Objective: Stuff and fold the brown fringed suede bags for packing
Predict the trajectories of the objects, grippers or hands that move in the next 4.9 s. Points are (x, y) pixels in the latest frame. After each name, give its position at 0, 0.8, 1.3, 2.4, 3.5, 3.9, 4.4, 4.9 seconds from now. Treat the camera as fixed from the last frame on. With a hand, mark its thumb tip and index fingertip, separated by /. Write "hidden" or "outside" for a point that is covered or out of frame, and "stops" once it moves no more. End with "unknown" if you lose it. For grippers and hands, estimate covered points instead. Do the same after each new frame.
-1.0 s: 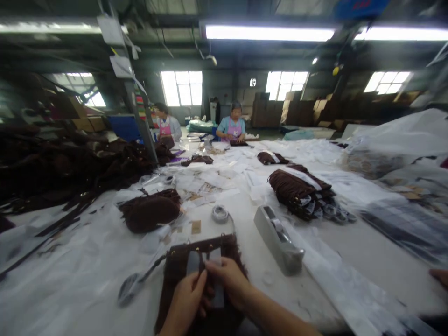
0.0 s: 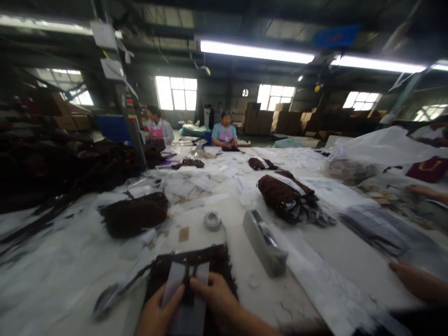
small white tissue wrap: (188, 291) (180, 299) (186, 287) (182, 305) (183, 306) (181, 309) (176, 305) (182, 302)
right hand: (193, 279)/(188, 284) (184, 292)/(187, 295) (190, 280)/(187, 293) (273, 236)/(274, 239) (209, 280)/(210, 297) (181, 288)/(191, 303) (182, 287)/(186, 299) (194, 283)/(193, 291)

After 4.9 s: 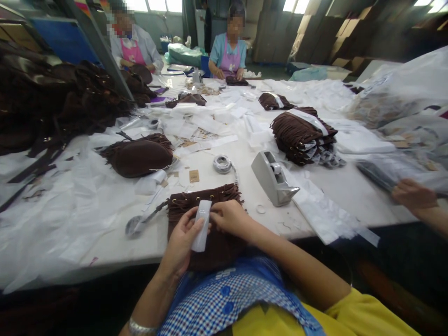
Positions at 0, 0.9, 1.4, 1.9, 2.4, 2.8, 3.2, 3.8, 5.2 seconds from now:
brown fringed suede bag: (209, 229) (209, 229) (209, 229) (209, 229) (209, 229) (209, 229) (208, 229) (206, 231) (215, 220)
left hand: (204, 219)/(198, 209) (208, 226)/(197, 212) (207, 226)/(199, 212) (205, 228)/(199, 214) (203, 228)/(197, 213) (205, 227)/(199, 212) (178, 255)/(181, 236) (179, 242)/(185, 231) (212, 199)/(210, 205)
right hand: (210, 213)/(210, 218) (296, 193)/(293, 197) (223, 219)/(224, 226) (200, 226)/(214, 232) (217, 215)/(221, 209) (203, 224)/(210, 196) (222, 255)/(213, 245) (227, 261)/(221, 260) (213, 203)/(211, 207)

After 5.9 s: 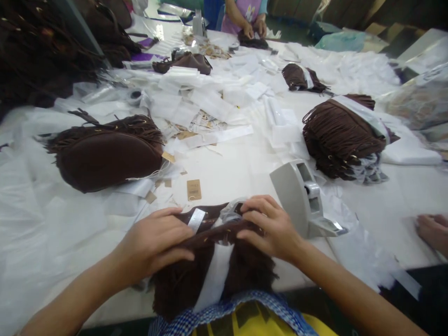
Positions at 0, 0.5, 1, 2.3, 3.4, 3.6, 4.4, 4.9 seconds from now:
brown fringed suede bag: (214, 261) (212, 258) (213, 255) (219, 256) (215, 246) (215, 240) (219, 235) (220, 234)
small white tissue wrap: (216, 275) (208, 266) (207, 259) (212, 246) (206, 237) (205, 236) (216, 223) (216, 223)
wrapped coiled strap: (230, 214) (236, 215) (238, 208) hidden hidden hidden hidden hidden
left hand: (192, 252)/(192, 239) (185, 242)/(177, 235) (233, 221)/(233, 208) (216, 267)/(226, 242) (212, 289)/(214, 263) (229, 300)/(235, 271) (217, 293)/(233, 280) (147, 285)/(161, 263)
right hand: (237, 233)/(243, 222) (237, 234)/(252, 232) (234, 234)/(243, 224) (247, 255)/(238, 241) (269, 271)/(276, 257) (256, 263)/(265, 253) (270, 275)/(262, 262) (245, 274)/(233, 270)

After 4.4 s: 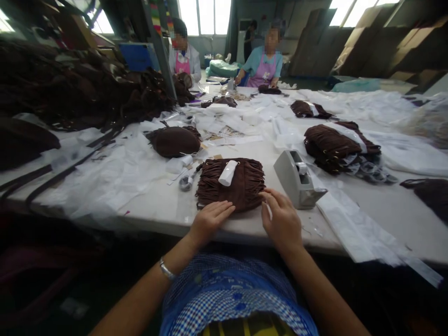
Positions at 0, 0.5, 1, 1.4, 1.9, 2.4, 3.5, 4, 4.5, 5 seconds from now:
folded white foam pad: hidden hidden hidden hidden hidden hidden hidden (280, 127) (269, 102) (223, 222)
left hand: (224, 215)/(235, 207) (187, 191)/(196, 180) (205, 190)/(207, 183) (201, 191)/(206, 182) (195, 193)/(199, 185) (219, 211)/(234, 198) (225, 210)/(244, 198) unknown
right hand: (261, 206)/(255, 195) (244, 205)/(235, 197) (257, 195)/(255, 186) (261, 196)/(262, 185) (263, 204)/(260, 199) (262, 207)/(259, 202) (245, 157)/(242, 161) (278, 126)/(283, 125) (271, 103)/(269, 104) (251, 223)/(237, 216)

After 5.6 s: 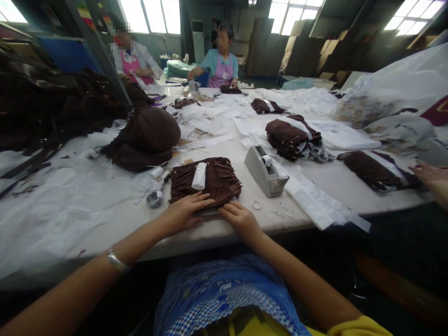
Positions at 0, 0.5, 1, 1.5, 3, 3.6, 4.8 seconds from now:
brown fringed suede bag: (204, 185) (201, 182) (201, 181) (203, 186) (210, 207) stops
folded white foam pad: (214, 211) (224, 199) (222, 193) (229, 201) (242, 231) stops
small brown cardboard tag: (188, 162) (188, 162) (188, 162) (188, 162) (195, 171) (190, 159) hidden
left hand: (203, 217)/(214, 200) (202, 206)/(211, 195) (203, 206)/(211, 191) (205, 210)/(216, 200) (218, 234)/(224, 221) (218, 229)/(225, 219) (207, 232)/(226, 222)
right hand: (224, 215)/(216, 211) (234, 204)/(231, 203) (224, 198)/(227, 192) (224, 207)/(226, 199) (197, 172)/(197, 163) (188, 158)/(190, 154) (290, 176)/(293, 181)

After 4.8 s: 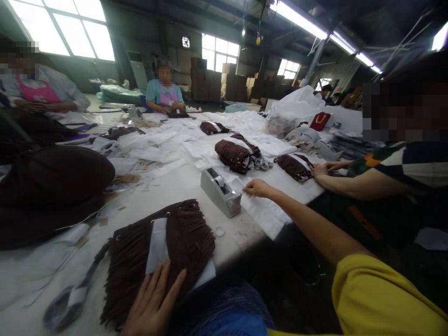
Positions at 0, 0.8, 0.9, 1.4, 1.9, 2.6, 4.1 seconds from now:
brown fringed suede bag: (160, 261) (160, 262) (160, 262) (160, 262) (152, 273) (155, 263) (162, 254)
long white tissue strip: (260, 205) (251, 191) (248, 188) (239, 183) (159, 244) (179, 246) (178, 273)
right hand: (243, 190)/(247, 194) (231, 172)/(231, 172) (233, 164)/(232, 165) (208, 163)/(200, 151) (102, 230)/(84, 216) (154, 206)/(142, 193) (160, 204)/(138, 195)

